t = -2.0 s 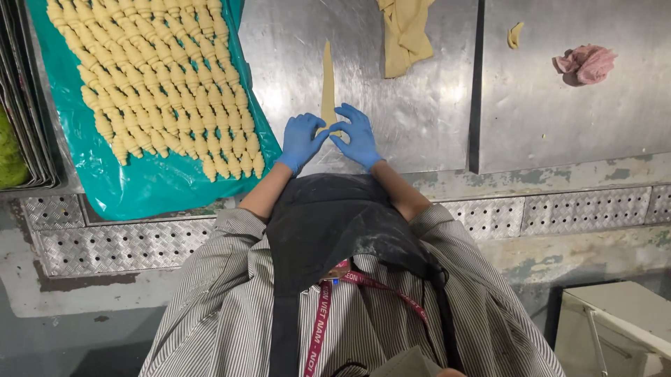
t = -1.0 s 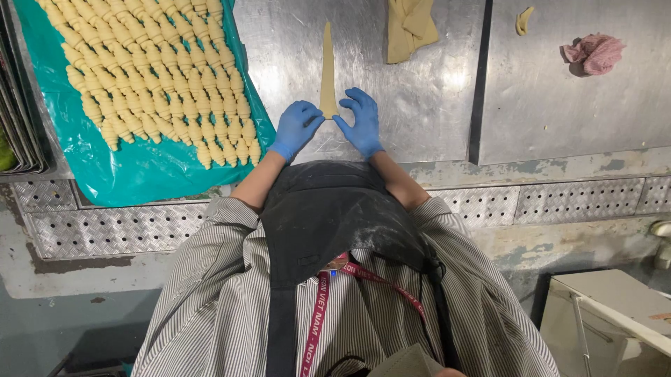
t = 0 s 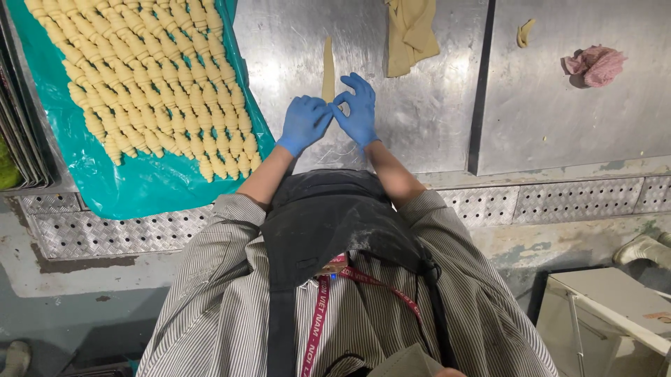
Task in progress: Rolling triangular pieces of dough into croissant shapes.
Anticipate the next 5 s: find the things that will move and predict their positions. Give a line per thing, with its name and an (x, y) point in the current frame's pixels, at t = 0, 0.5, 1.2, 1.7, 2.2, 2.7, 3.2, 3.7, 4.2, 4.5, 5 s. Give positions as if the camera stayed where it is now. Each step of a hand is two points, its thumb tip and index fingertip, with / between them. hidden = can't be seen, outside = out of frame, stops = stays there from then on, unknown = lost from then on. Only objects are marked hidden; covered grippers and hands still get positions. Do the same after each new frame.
triangular croissant dough piece: (328, 84) (327, 83) (345, 100) (351, 115) (345, 113) (331, 110) (323, 109) (292, 109) (239, 126) (168, 130) (188, 133)
left hand: (328, 113)/(326, 110) (330, 105)/(332, 97) (336, 88)/(341, 73) (348, 116)/(353, 94) (344, 108)/(350, 85) (346, 116)/(348, 86) (345, 116)/(345, 85) (319, 110)/(324, 84) (277, 119)/(299, 104) (203, 128)/(184, 119) (210, 124)/(189, 117)
right hand: (330, 106)/(336, 104) (351, 89)/(346, 85) (354, 99)/(350, 98) (372, 117)/(373, 108) (369, 115)/(372, 102) (364, 114)/(367, 98) (358, 114)/(358, 99) (347, 114)/(343, 103) (306, 114)/(312, 98) (328, 104)/(328, 102) (386, 66)/(383, 63)

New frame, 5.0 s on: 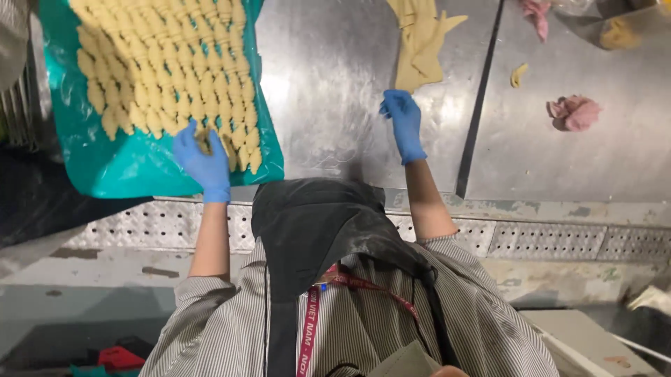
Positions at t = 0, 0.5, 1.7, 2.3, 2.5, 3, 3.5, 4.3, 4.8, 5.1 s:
triangular croissant dough piece: (203, 141) (191, 167) stops
triangular croissant dough piece: (426, 61) (429, 46) (369, 107) (371, 115) (370, 116) (368, 119) (359, 120) (319, 138) (336, 150) (333, 144)
left hand: (214, 133)/(194, 124) (328, 138)/(330, 139) (361, 132)/(363, 101) (355, 123)/(363, 111) (356, 123)/(364, 111) (356, 122)/(364, 109) (336, 112)/(350, 109) (312, 144)/(313, 145) (336, 154)/(338, 152) (340, 152)/(339, 151)
right hand: (389, 96)/(386, 93) (418, 61)/(437, 63) (369, 123)/(369, 117) (373, 127)/(374, 121) (364, 128)/(374, 123) (371, 126)/(373, 120) (373, 122)/(374, 117) (648, 82)/(654, 91) (343, 134)/(331, 137) (329, 133)/(324, 129)

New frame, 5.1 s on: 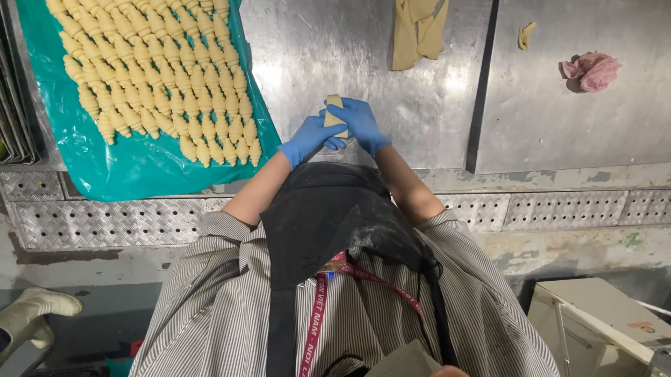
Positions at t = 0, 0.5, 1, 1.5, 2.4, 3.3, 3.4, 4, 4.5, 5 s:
triangular croissant dough piece: (335, 116) (336, 101) (334, 101) (334, 101) (333, 88) (331, 89) (329, 89) (331, 93) (334, 86) (351, 105)
left hand: (344, 126)/(344, 125) (344, 133)/(342, 140) (343, 140)/(339, 149) (345, 136)/(320, 144) (330, 123)/(327, 118) (327, 121)/(323, 111) (325, 119)/(322, 118) (326, 122)/(328, 114) (338, 108)/(341, 97) (347, 107)/(347, 89)
right hand: (332, 106)/(327, 102) (331, 65)/(329, 68) (329, 51)/(326, 54) (337, 46)/(340, 30) (334, 124)/(336, 120) (332, 120)/(340, 114) (332, 117)/(338, 114) (343, 104)/(343, 102) (367, 92)/(357, 90) (368, 110)/(369, 106)

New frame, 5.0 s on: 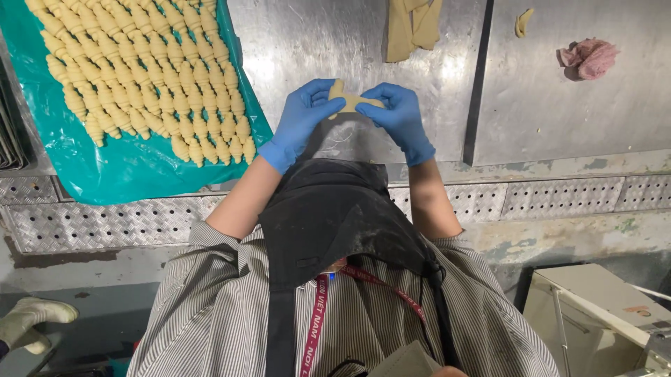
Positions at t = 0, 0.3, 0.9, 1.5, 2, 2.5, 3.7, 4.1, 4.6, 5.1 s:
triangular croissant dough piece: (344, 101) (355, 104) (364, 92) (368, 100) (372, 101) (373, 86) (160, 144) (165, 145) (178, 148) (178, 148)
left hand: (339, 103)/(339, 84) (355, 114)/(358, 90) (363, 108)/(361, 78) (362, 104)/(366, 81) (379, 117)/(377, 90) (373, 109)/(371, 71) (171, 145)/(156, 144) (174, 144)/(160, 145) (261, 100)/(251, 90) (307, 90)/(307, 80)
right hand: (362, 106)/(363, 101) (368, 108)/(372, 100) (376, 103)/(381, 94) (387, 107)/(393, 95) (385, 114)/(390, 102) (385, 104)/(388, 91) (303, 112)/(303, 112) (324, 113)/(320, 115) (426, 22)/(440, 20) (429, 19)/(437, 16)

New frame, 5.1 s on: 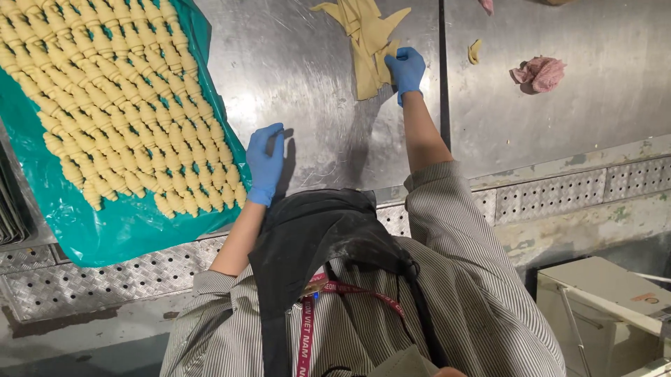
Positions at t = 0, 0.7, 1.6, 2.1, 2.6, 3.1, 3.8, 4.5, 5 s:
triangular croissant dough piece: (387, 61) (325, 141) (309, 133) (309, 131) (310, 133) (304, 122) (305, 125) (303, 121) (302, 118)
left hand: (280, 136)/(279, 127) (328, 145)/(333, 141) (318, 161)/(319, 168) (320, 160)/(321, 167) (323, 162)/(301, 170) (307, 159)/(306, 155) (303, 155)/(302, 152) (303, 142)/(301, 136) (306, 138)/(300, 128)
right hand: (387, 57)/(394, 54) (343, 118)/(329, 142) (299, 98)/(296, 97) (296, 84)/(295, 88) (301, 78)/(302, 66) (312, 158)/(315, 151) (317, 153)/(318, 149) (310, 144)/(315, 141) (305, 139)/(311, 134)

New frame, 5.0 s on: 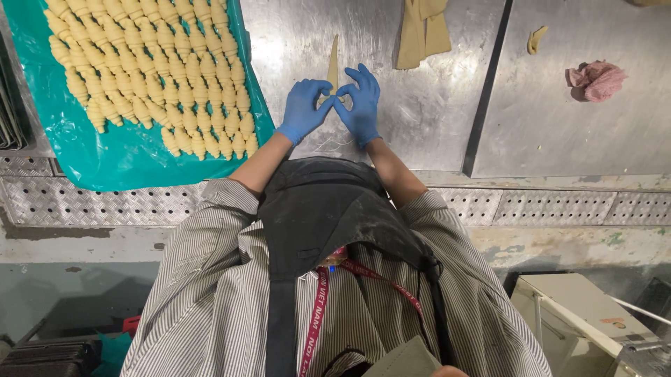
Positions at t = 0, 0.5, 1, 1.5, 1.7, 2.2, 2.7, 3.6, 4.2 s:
triangular croissant dough piece: (332, 75) (332, 84) (346, 74) (346, 86) (348, 82) (358, 85) (358, 94) (202, 73) (147, 126)
left hand: (333, 99)/(329, 87) (328, 117)/(338, 111) (344, 80)/(345, 59) (340, 89)/(343, 63) (340, 83)/(346, 63) (357, 98)/(364, 72) (356, 108)/(360, 74) (211, 84)/(209, 68) (150, 126)/(136, 123)
right hand: (331, 100)/(339, 96) (346, 86)/(346, 87) (354, 78)/(347, 70) (371, 93)/(367, 86) (375, 88)/(371, 80) (377, 98)/(380, 84) (378, 106)/(380, 92) (329, 90)/(333, 87) (340, 82)/(338, 79)

